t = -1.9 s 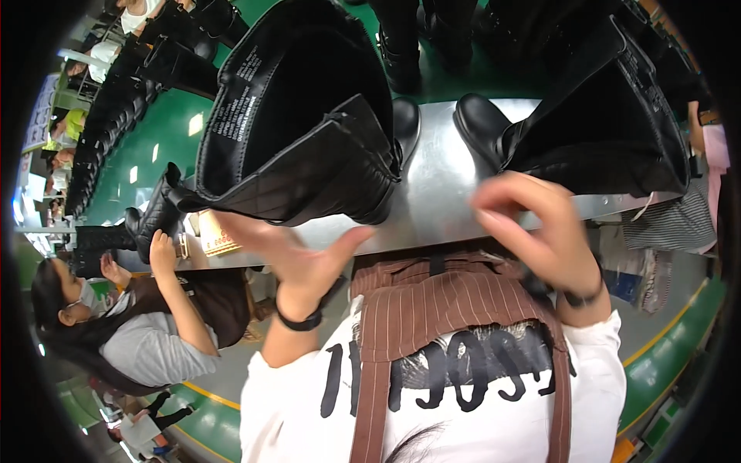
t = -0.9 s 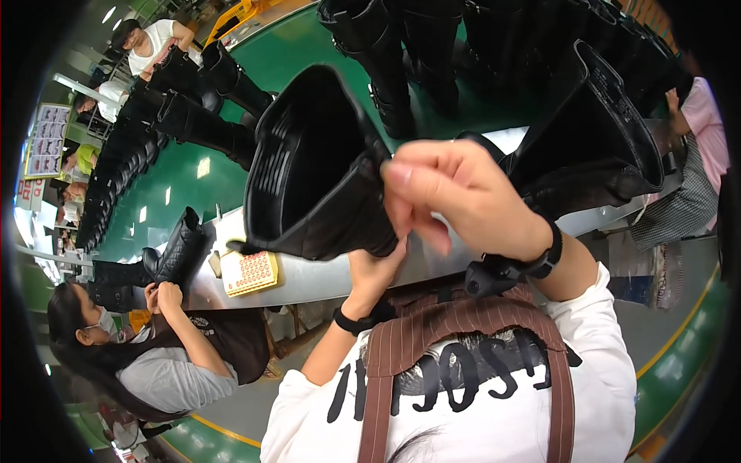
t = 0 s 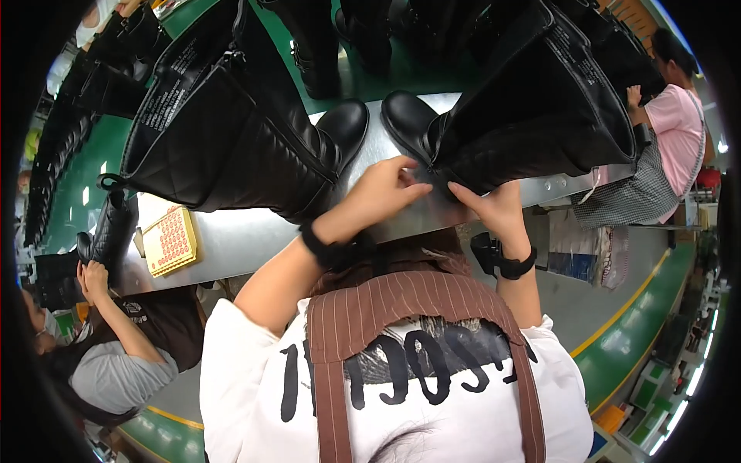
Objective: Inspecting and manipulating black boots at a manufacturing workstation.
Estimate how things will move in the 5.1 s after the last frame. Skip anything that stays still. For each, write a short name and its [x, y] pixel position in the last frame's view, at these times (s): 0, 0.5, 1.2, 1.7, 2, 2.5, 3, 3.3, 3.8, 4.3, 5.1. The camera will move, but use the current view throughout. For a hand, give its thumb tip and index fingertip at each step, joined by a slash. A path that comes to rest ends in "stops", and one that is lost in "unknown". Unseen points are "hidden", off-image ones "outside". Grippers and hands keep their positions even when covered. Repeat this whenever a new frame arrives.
tall black quilted boot: [237, 133] [237, 133] [237, 133] [234, 148] [274, 196] [337, 98] [351, 79] [368, 100] [411, 75] hidden outside
tall black quilted boot: [527, 116] [525, 115] [513, 112] [507, 140] [497, 202] [430, 110] [421, 125] [421, 135] [448, 124] hidden outside
left hand: [426, 184]/[417, 173] [443, 174]/[436, 192] [359, 248]/[350, 236] [328, 192]/[315, 166] [364, 180]/[347, 162] [347, 196]/[335, 144] [354, 179]/[371, 130] [361, 177]/[377, 132] [348, 159]/[341, 97] [264, 132]/[271, 126] [263, 146]/[270, 140]
right hand: [456, 190]/[467, 164] [455, 190]/[464, 163] [459, 196]/[462, 158] [425, 187]/[428, 158] [402, 180]/[418, 145] [412, 225]/[420, 168] [470, 120]/outside [444, 95]/outside [519, 46]/outside unknown

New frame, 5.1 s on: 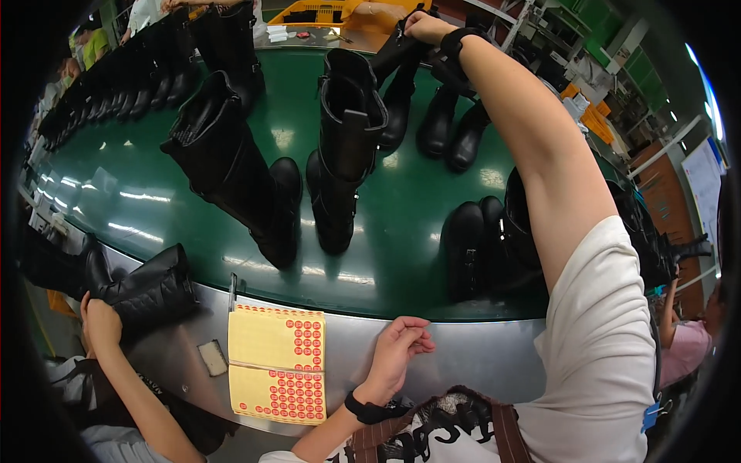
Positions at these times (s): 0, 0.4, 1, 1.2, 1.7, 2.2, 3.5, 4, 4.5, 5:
tall black quilted boot: [397, 98] [405, 89] [416, 71] stops
tall black quilted boot: [440, 113] [440, 113] [442, 101] [460, 77] [665, 327] [567, 330] [595, 324] [594, 327] [593, 327] [599, 314]
small metal thread snips: [624, 354] [624, 354] [624, 354] [624, 354] [624, 354] [624, 354] [576, 358] [580, 355] [576, 355] [623, 325]
left hand: [417, 329]/[424, 324] [414, 329]/[421, 325] [414, 328]/[421, 323] [413, 324]/[420, 320] [461, 396]/[512, 337] [550, 371]/[559, 363] [567, 398]/[541, 361] [566, 401]/[541, 362] [565, 401]/[538, 362] [562, 388]/[551, 354]
right hand: [395, 32]/[401, 23] [390, 30]/[402, 19] [449, 56]/[466, 58] [480, 18]/[497, 23] unknown

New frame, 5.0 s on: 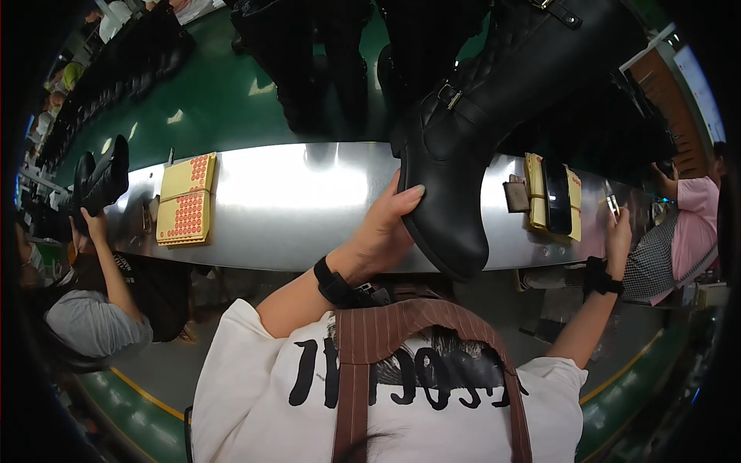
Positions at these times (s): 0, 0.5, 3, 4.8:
tall black quilted boot: [492, 110] [530, 176] outside hidden
small metal thread snips: [611, 203] hidden [593, 212] [593, 212]
tall black quilted boot: [349, 56] [349, 56] [349, 56] [328, 109]
tall black quilted boot: hidden [452, 31] [452, 31] [486, 138]
left hand: [420, 189]/[431, 166] [428, 201]/[460, 208] [210, 5]/[211, 10] [352, 185]/[341, 169]
right hand: [612, 211]/[617, 210] [571, 185]/[565, 118] [389, 219]/[399, 221] [449, 204]/[462, 162]

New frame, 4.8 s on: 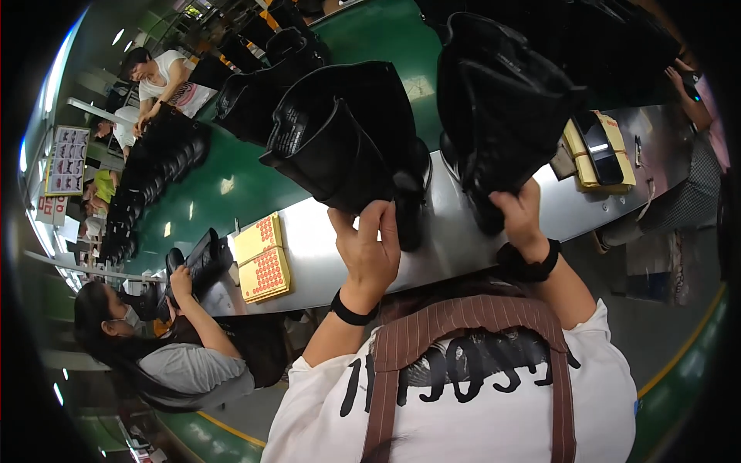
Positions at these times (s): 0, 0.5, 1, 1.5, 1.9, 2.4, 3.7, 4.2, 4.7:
tall black quilted boot: [353, 150] [350, 163] [350, 163] [345, 171] [353, 169] [351, 180] [357, 176] [359, 178] [362, 179]
tall black quilted boot: [500, 122] [554, 130] [555, 115] stops
left hand: [396, 210]/[381, 200] [360, 177]/[265, 130] [344, 85]/[354, 67] [355, 96]/[353, 92] [360, 103]/[356, 97] [353, 121]/[354, 108] [345, 114]/[345, 110] [358, 115]/[356, 111] [360, 124]/[361, 114]
right hand: [491, 196]/[490, 152] [546, 194]/[561, 163] [440, 141]/[439, 123] [387, 111]/[389, 88] [388, 112]/[391, 88] [378, 112]/[379, 104] [372, 119]/[383, 105] [386, 121]/[398, 104] [385, 115]/[393, 102]

